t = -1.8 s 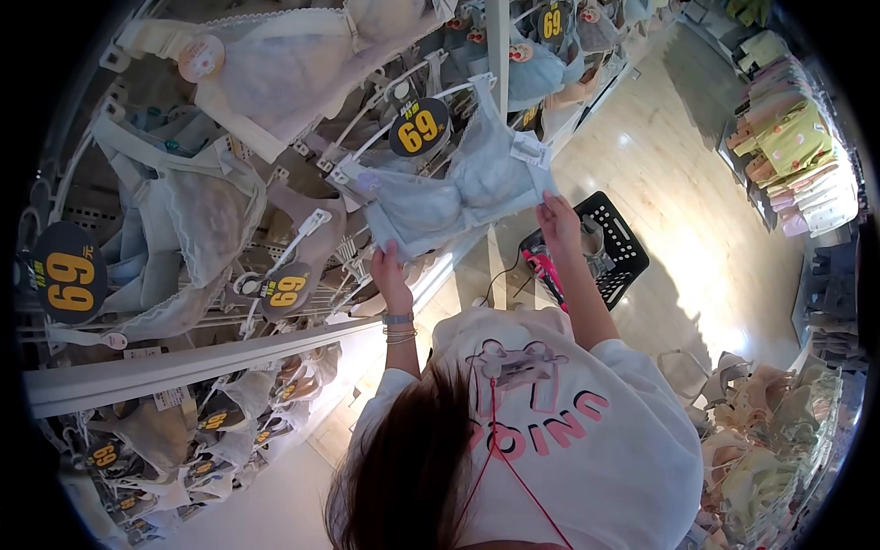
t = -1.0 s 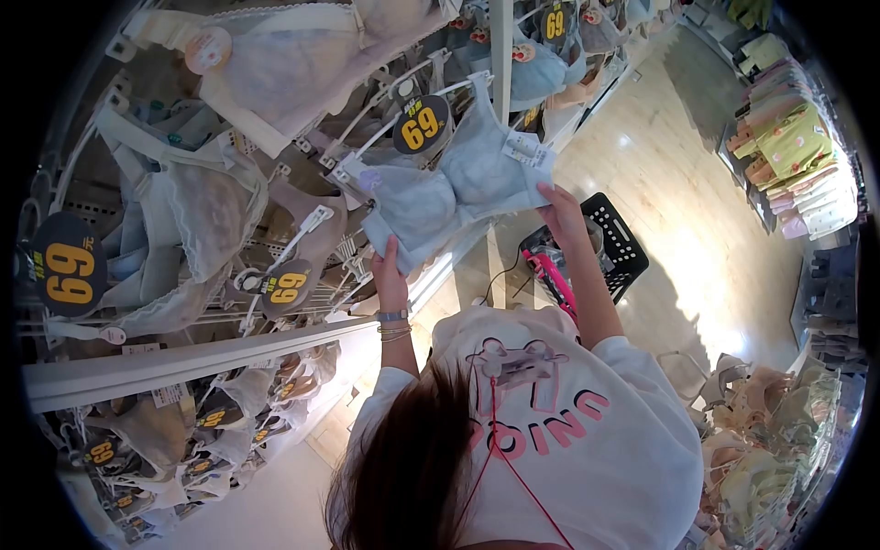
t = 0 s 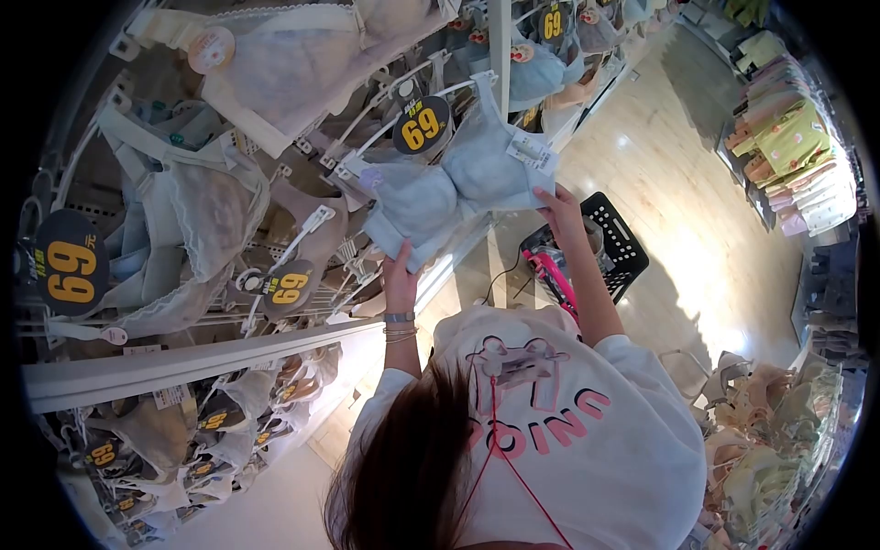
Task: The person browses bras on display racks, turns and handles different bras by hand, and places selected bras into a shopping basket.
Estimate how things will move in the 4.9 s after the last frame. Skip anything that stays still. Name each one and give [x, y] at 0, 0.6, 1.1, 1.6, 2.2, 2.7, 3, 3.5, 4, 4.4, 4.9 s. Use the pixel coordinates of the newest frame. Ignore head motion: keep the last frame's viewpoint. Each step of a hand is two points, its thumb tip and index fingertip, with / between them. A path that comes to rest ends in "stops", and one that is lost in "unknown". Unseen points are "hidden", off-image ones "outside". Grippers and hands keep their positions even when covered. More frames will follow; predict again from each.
light blue lace bra: [458, 194] [458, 201] [458, 200] [454, 194] [444, 169] stops
black shopping basket with pink handle: [594, 253] [594, 253] [594, 253] [594, 253] [594, 253] [597, 256] [600, 259] [613, 258] [598, 254] [597, 260] [602, 264]
left hand: [403, 242]/[404, 233] [393, 239]/[392, 236] [383, 242]/[389, 240] [387, 249]/[390, 250] [392, 252]/[395, 254] [522, 289]/[524, 284] [537, 292]/[536, 277] [580, 295]/[586, 283] [442, 487]/[519, 451] outside outside
right hand: [539, 188]/[535, 182] [538, 190]/[539, 183] [548, 187]/[540, 187] [548, 192]/[542, 193] [551, 228]/[546, 230] [528, 273]/[545, 273] [532, 291]/[540, 280] [532, 298]/[532, 285] [539, 292]/[545, 285] stops

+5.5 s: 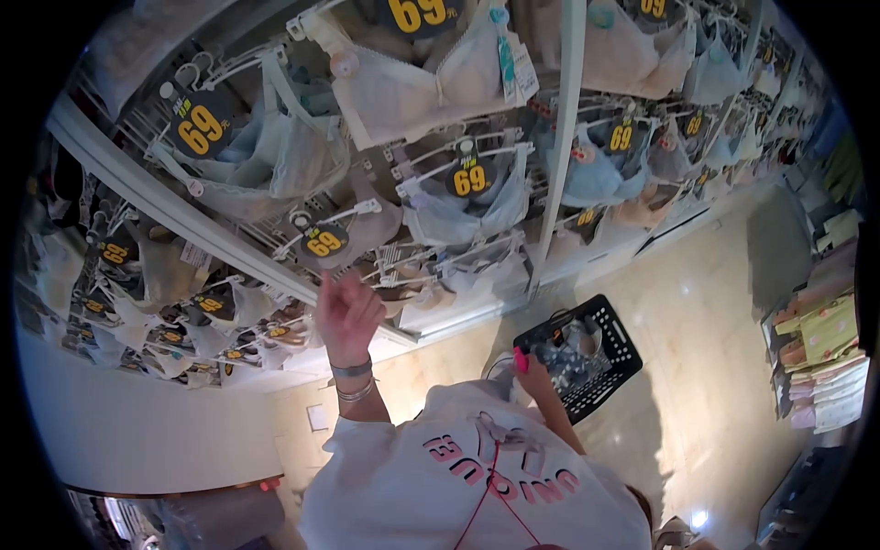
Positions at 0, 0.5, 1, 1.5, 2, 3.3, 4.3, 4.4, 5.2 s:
black shopping basket with pink handle: [580, 356] [526, 294] [526, 294] [526, 294] [526, 294] [526, 294] [593, 325] [593, 326] [601, 345]
left hand: [321, 272]/[348, 295] [382, 158]/[392, 147] [392, 140]/[402, 142] [394, 144]/[402, 142] [401, 141]/[412, 138] [410, 114]/[416, 112] [565, 396]/[562, 384] [560, 397]/[554, 386] [526, 379]/[540, 377]
right hand: [513, 363]/[526, 358] [538, 201]/[531, 191] [506, 122]/[499, 119] [510, 118]/[505, 119] [502, 111]/[496, 112] [504, 109]/[499, 103] [600, 390]/[609, 394] [594, 393]/[602, 399] [560, 392]/[555, 399]

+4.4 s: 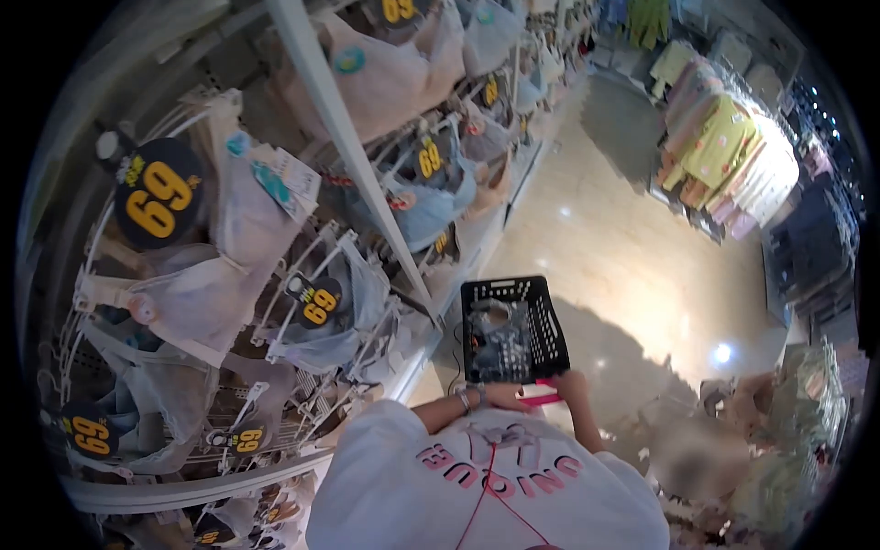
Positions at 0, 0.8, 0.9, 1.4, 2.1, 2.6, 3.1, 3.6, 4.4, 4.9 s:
grey seamless bra: [498, 353] [498, 353] [498, 353] [498, 353] [498, 353] [505, 358] [492, 370] [494, 369] [540, 330] [554, 318]
black shopping basket with pink handle: [512, 331] [530, 342] [530, 343] [527, 337] [535, 336] [527, 338] [520, 344] [527, 338] [576, 378] [576, 378]
left hand: [530, 410]/[518, 401] [491, 417]/[501, 406] [487, 420]/[497, 409] [468, 415]/[478, 404] [479, 386]/[477, 381] [471, 373]/[467, 384] [467, 379]/[460, 385] [468, 372]/[461, 381] [544, 375]/[532, 347] [514, 309]/[530, 302]
right hand: [554, 379]/[564, 376] [527, 403]/[527, 410] [524, 408]/[523, 414] [510, 405]/[511, 411] [515, 386]/[513, 390] [518, 373]/[521, 372] [509, 381]/[512, 380] [510, 383]/[511, 383] [540, 378]/[535, 377] [572, 379]/[551, 379]

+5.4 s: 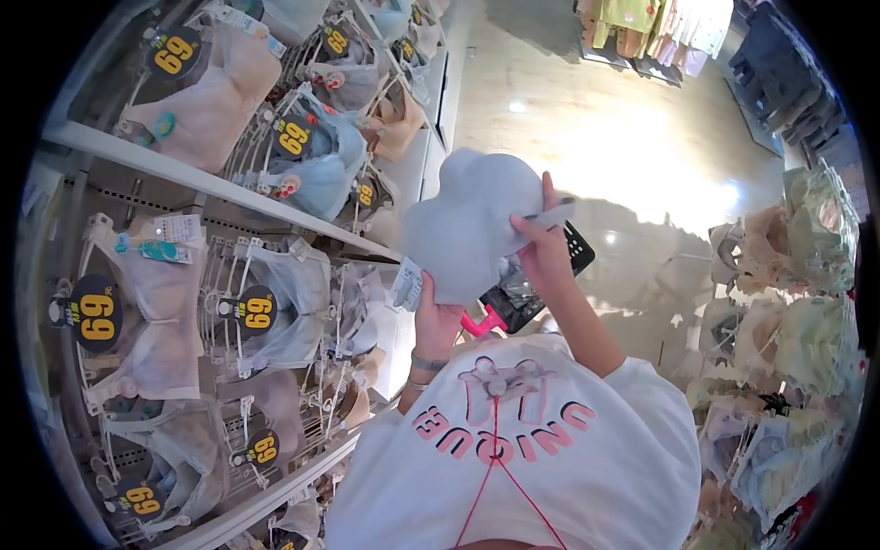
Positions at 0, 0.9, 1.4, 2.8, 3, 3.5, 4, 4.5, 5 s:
grey seamless bra: [470, 227] [488, 237] [480, 200] [483, 215] [480, 215] [458, 237] [535, 293] [543, 320] [566, 334]
left hand: [423, 276]/[441, 257] [437, 218]/[447, 199] [428, 183]/[444, 172] [427, 221]/[430, 197] [427, 227]/[428, 202] [402, 249]/[406, 229] [511, 283]/[518, 260] [593, 306]/[595, 311] [602, 367]/[608, 368]
right hand: [518, 219]/[544, 177] [632, 208]/[628, 156] [660, 149]/[642, 151] [636, 169]/[634, 180] [635, 181]/[631, 192] [591, 235]/[597, 224] [522, 296]/[516, 285] [559, 310]/[567, 299] [556, 309]/[567, 293]

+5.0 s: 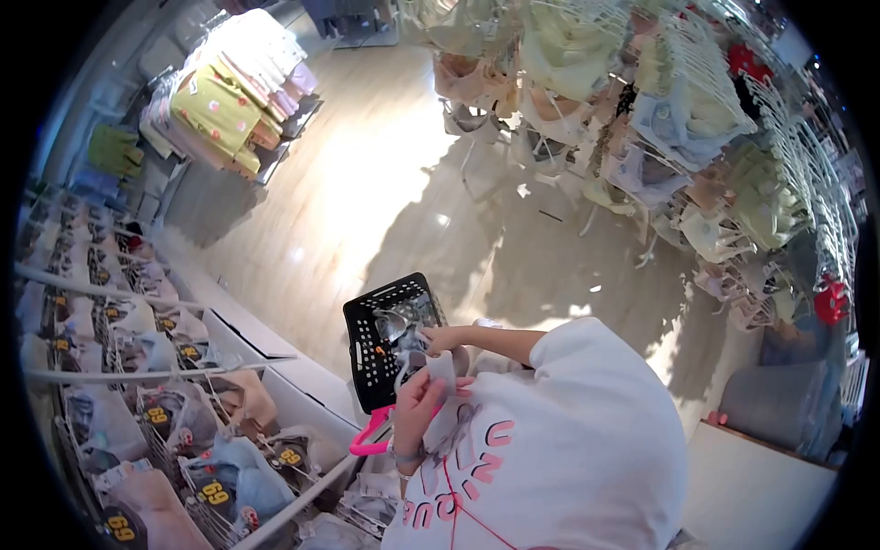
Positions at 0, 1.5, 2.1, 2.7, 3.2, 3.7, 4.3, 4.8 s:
grey seamless bra: [437, 368] [486, 427] [449, 429] [453, 425] [469, 441] [443, 422] [384, 422] [375, 427]
left hand: [442, 380]/[453, 367] [409, 449]/[419, 438] [359, 428]/[368, 415] [366, 429]/[349, 391] [359, 426]/[352, 400] [331, 428]/[339, 426] [372, 424]/[372, 425] [358, 419]/[361, 423]
right hand: [424, 357]/[419, 337] [593, 365]/[587, 358] [573, 399]/[571, 371] [598, 416]/[610, 365] [566, 419]/[566, 388] [526, 387]/[517, 380] [393, 429]/[401, 427] [377, 424]/[391, 425]

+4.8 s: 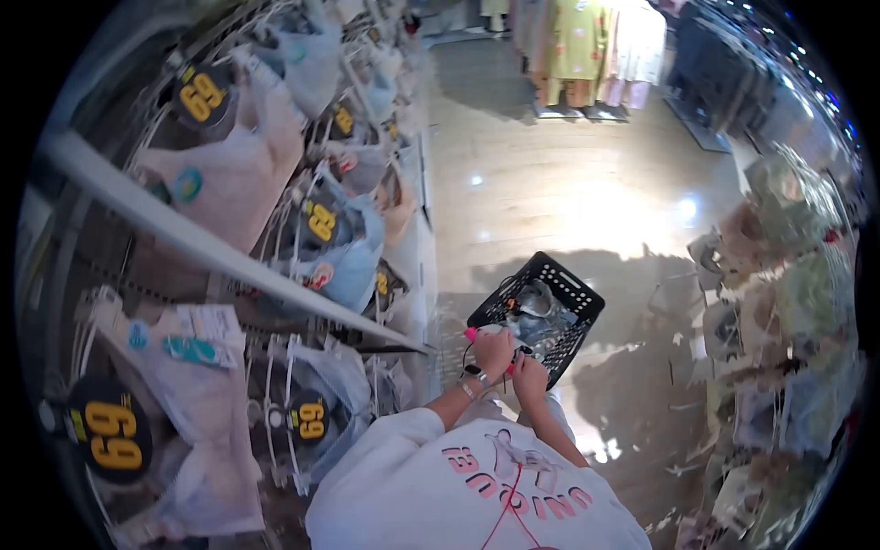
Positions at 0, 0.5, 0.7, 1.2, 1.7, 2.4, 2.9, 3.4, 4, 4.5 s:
grey seamless bra: [514, 353] [551, 329] hidden hidden hidden hidden [618, 448] [616, 457] [629, 453] [633, 436]
black shopping basket with pink handle: [538, 316] [575, 299] [579, 291] [556, 315] [574, 398] [583, 437] [587, 445] [595, 453] [597, 456] [597, 440]
left hand: [513, 334]/[508, 339] [546, 310]/[540, 317] [554, 304]/[551, 311] [596, 337]/[592, 343] [619, 399]/[614, 404] [641, 425]/[634, 430] [649, 428]/[642, 431] [652, 434]/[645, 436] [630, 451]/[625, 447] [630, 435]/[627, 433]
right hand: [520, 354]/[521, 366] [550, 332]/[551, 348] [565, 323]/[570, 337] [602, 331]/[608, 338] [623, 394]/[630, 394] [639, 412]/[644, 409] [639, 417]/[640, 412] [638, 434]/[640, 427] [638, 441]/[632, 431] [640, 428]/[634, 419]

